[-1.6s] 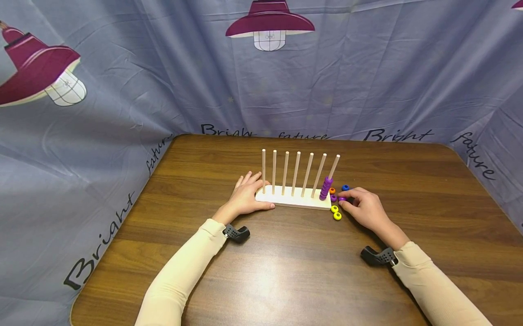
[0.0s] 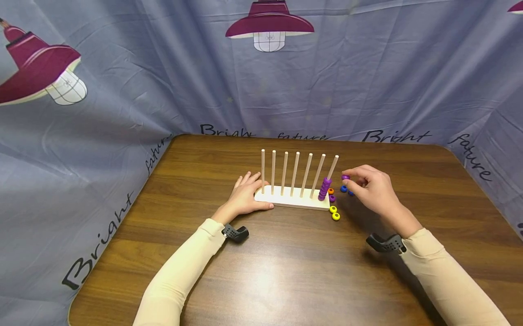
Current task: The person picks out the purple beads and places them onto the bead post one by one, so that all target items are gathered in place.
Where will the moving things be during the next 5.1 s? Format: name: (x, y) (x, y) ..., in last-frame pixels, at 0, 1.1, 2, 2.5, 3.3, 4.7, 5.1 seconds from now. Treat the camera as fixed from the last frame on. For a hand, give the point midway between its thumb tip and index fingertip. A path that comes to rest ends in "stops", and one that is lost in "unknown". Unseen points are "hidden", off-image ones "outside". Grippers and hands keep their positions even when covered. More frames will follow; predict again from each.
purple bead: (346, 177) (338, 154) (336, 157) (336, 157) (335, 159) (329, 176) (329, 176)
right hand: (350, 178) (343, 155) (341, 158) (342, 159) (339, 161) (348, 170) (347, 178)

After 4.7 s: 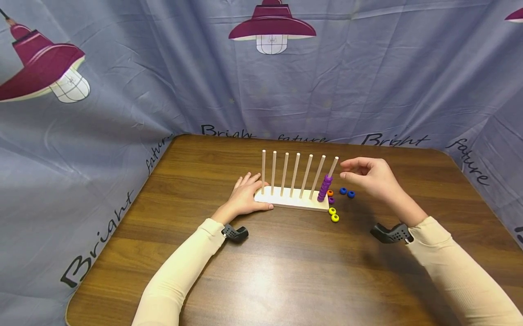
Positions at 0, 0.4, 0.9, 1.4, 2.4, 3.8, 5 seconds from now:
purple bead: (331, 200) (331, 200) (331, 200) (331, 200) (331, 200) (335, 193) (345, 157)
right hand: (347, 172) (347, 180) (343, 191) (341, 198) (338, 200) (340, 194) (349, 159)

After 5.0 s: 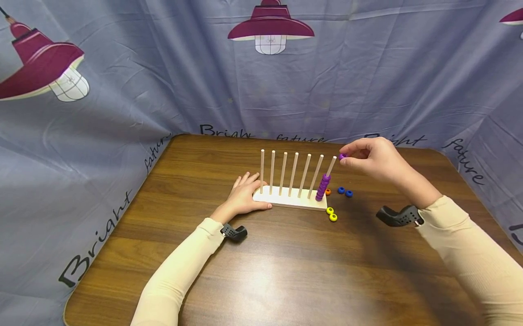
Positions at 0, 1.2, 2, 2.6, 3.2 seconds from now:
purple bead: (343, 157) (335, 155) (332, 162) (328, 173) (328, 173)
right hand: (346, 158) (339, 157) (336, 163) (338, 165) (340, 168)

